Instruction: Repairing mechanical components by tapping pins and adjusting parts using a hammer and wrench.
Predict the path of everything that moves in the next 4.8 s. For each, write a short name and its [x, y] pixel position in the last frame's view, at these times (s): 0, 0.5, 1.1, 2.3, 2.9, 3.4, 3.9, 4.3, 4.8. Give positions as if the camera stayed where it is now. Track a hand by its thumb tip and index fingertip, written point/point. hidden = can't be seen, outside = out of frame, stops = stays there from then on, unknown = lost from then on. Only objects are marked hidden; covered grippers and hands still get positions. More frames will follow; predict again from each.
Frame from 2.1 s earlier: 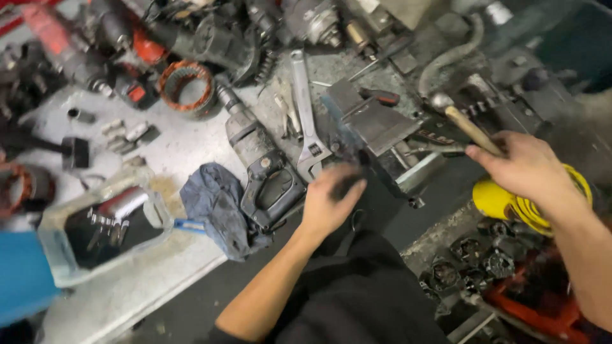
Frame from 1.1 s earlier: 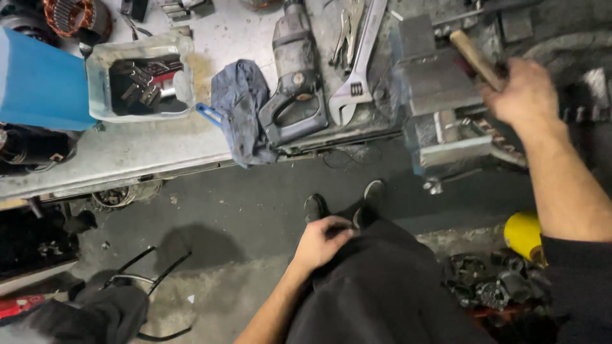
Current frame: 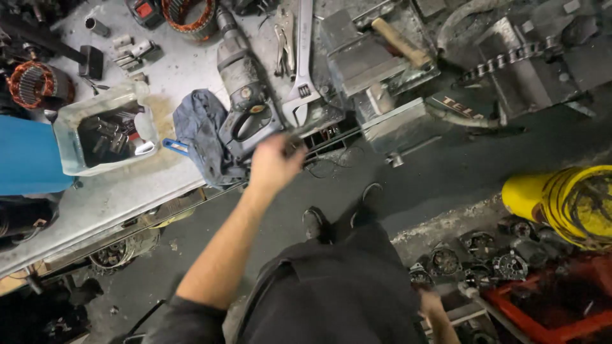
large silver adjustable wrench: [303, 59] [303, 59] [303, 56] [272, 102] [323, 170] [381, 221] [379, 240] [386, 224] [406, 213]
small dark metal part with pin: [292, 146] hidden hidden hidden [268, 168] [359, 164] [380, 151] [377, 128] [386, 117]
left hand: [303, 151]/[298, 143] [322, 94]/[298, 79] [321, 89]/[276, 74] [264, 134]/[276, 131] [281, 208]/[276, 205] [375, 183]/[397, 169] [377, 167]/[391, 167] [378, 141]/[391, 145] [391, 131]/[397, 138]
right hand: [417, 279]/[416, 282] [445, 228]/[445, 236] [446, 243]/[448, 239] [297, 166]/[291, 146] [343, 224]/[342, 214] [429, 201]/[370, 212] [386, 201]/[379, 217] [394, 186]/[385, 196] [399, 171]/[399, 193]

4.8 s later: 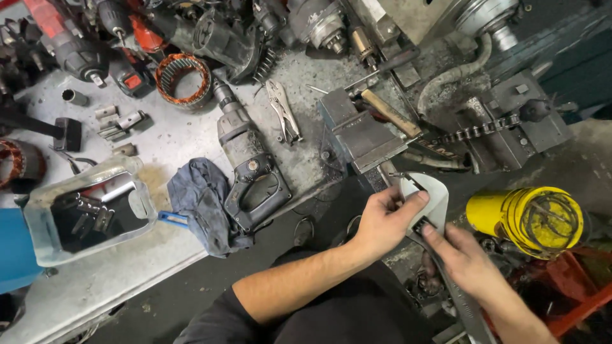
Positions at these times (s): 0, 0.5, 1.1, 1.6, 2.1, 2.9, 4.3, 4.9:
large silver adjustable wrench: [447, 272] [494, 249] [496, 231] [500, 228] [496, 229] [476, 246] [485, 247] [473, 264]
left hand: [423, 197]/[424, 200] [435, 192]/[438, 191] [431, 182]/[437, 177] [433, 178]/[440, 176] [446, 183]/[438, 148] [453, 192]/[445, 172] [453, 198]/[448, 181] outside/[511, 331]
right hand: [428, 229]/[427, 246] [456, 216]/[458, 230] [451, 207]/[462, 218] [453, 204]/[471, 218] [459, 206]/[478, 221] [452, 217]/[462, 240] [449, 216]/[447, 223] [440, 226]/[433, 231]

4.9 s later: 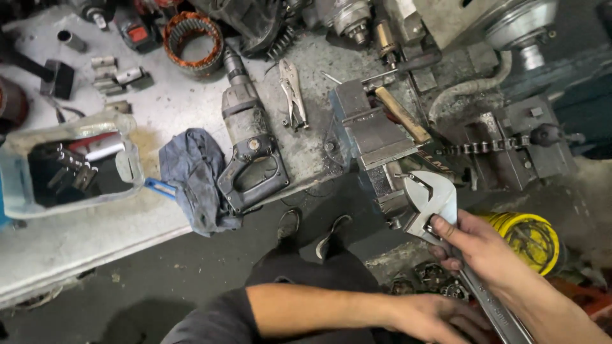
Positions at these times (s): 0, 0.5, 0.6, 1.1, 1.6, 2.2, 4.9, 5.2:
wooden-handled ball-peen hammer: [400, 113] [400, 113] [400, 113] [400, 113] [400, 113] [400, 113] [430, 85] [465, 186]
large silver adjustable wrench: [463, 263] [436, 265] [428, 267] [415, 264] [382, 256] [336, 246] hidden [306, 224]
small dark metal part with pin: [422, 183] [411, 174] [408, 173] [411, 170] [409, 168] [397, 168] hidden [401, 187]
left hand: outside/[484, 335] [463, 304]/[478, 326] [454, 302]/[465, 316] [428, 302]/[427, 331] [395, 294]/[381, 331] [339, 285]/[308, 315] unknown
right hand: [436, 221]/[427, 227] [420, 215]/[410, 215] [415, 213]/[405, 217] [412, 212]/[384, 226] [398, 199]/[370, 216] [377, 190]/[342, 196] [429, 123]/[433, 123] [469, 217]/[473, 238]

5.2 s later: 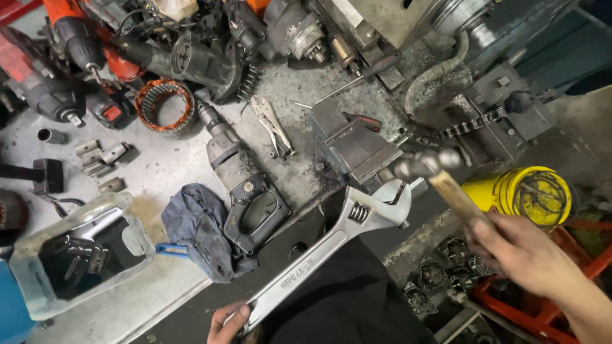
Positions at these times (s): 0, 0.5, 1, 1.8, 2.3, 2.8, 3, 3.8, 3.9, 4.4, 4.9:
wooden-handled ball-peen hammer: [457, 199] [484, 215] [472, 213] [492, 211] [485, 195] [494, 152] [448, 128] [373, 127] stops
large silver adjustable wrench: [318, 256] [319, 262] [322, 266] [321, 264] [323, 260] [318, 257] [320, 257] [316, 265] [316, 262] [301, 228] [294, 191]
small dark metal part with pin: [399, 193] [399, 198] [403, 203] [401, 197] [405, 196] [400, 196] [400, 197] [398, 208] [397, 208] [396, 204] [392, 197]
left hand: [243, 313]/[245, 309] [246, 321]/[257, 317] [249, 323]/[260, 320] [246, 319]/[255, 321] [251, 321]/[263, 321] [246, 323]/[259, 313] [242, 331]/[256, 305] [206, 320]/[228, 325] [203, 315]/[224, 320] [171, 231]/[186, 242] [165, 149]/[177, 160]
right hand: [471, 226]/[481, 243] [483, 250]/[495, 260] [483, 249]/[506, 264] [484, 248]/[501, 257] [501, 238]/[506, 245] [505, 192]/[515, 214] [456, 156]/[472, 178] [392, 199]/[376, 156] [402, 237]/[375, 182] [390, 235]/[382, 178] [382, 227]/[386, 173]

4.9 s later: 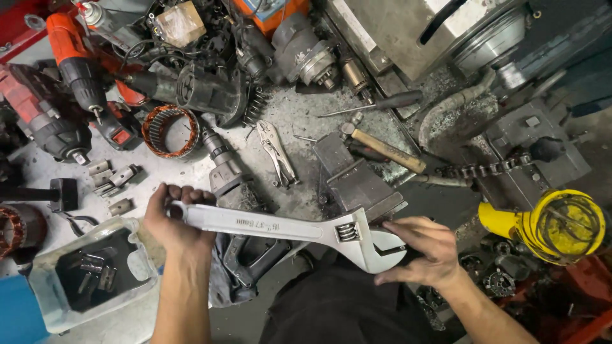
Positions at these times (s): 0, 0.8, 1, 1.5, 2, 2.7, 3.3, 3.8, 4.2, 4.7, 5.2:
large silver adjustable wrench: [292, 229] [324, 144] [337, 145] [351, 135] [391, 121] [400, 123] [415, 129] [426, 124] [450, 132] [402, 131] [405, 123]
small dark metal part with pin: [393, 250] [381, 235] [381, 233] [383, 231] [393, 233] [389, 230] [390, 229] [391, 218] [391, 223] [387, 232] [392, 233]
left hand: [159, 187]/[172, 198] [240, 14]/[261, 28] [278, 6]/[290, 20] [368, 102]/[350, 96] [422, 114]/[399, 99] [439, 114]/[413, 88] [452, 101]/[434, 82] [487, 95]/[464, 72] [515, 107]/[495, 78] [427, 87]/[421, 85] [427, 88]/[423, 90]
right hand: [380, 281]/[388, 224] [372, 253]/[396, 216] [375, 250]/[398, 215] [377, 253]/[400, 210] [398, 256]/[406, 215] [398, 238]/[395, 223] [396, 237]/[397, 228] [389, 229]/[391, 225] [390, 233]/[391, 228] [428, 195]/[422, 184] [409, 181]/[404, 177]

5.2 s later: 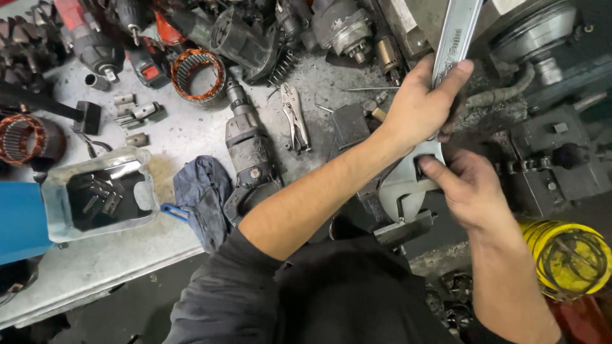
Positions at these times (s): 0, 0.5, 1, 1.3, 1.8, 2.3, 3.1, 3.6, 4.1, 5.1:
large silver adjustable wrench: [438, 100] [396, 90] [368, 103] [356, 119] [350, 105] [464, 106] [224, 298] [167, 338] [136, 318] [184, 302]
small dark metal part with pin: [401, 208] [397, 209] [395, 205] [396, 201] [393, 217] [371, 261] [329, 343] [430, 241] [413, 207] [413, 214]
left hand: [469, 65]/[463, 71] [412, 54]/[410, 63] [371, 69]/[370, 79] [355, 86]/[353, 90] [361, 84]/[360, 91] [489, 143]/[477, 116] [179, 255]/[202, 270] [148, 301]/[154, 315] [137, 299]/[140, 305] [195, 284]/[194, 293]
right hand: [428, 164]/[423, 162] [409, 220]/[403, 207] [405, 217]/[398, 201] [407, 215]/[405, 202] [407, 223]/[404, 203] [409, 221]/[408, 210] outside/[349, 339] [443, 253]/[430, 240] [414, 210]/[415, 200] [402, 216]/[414, 202]

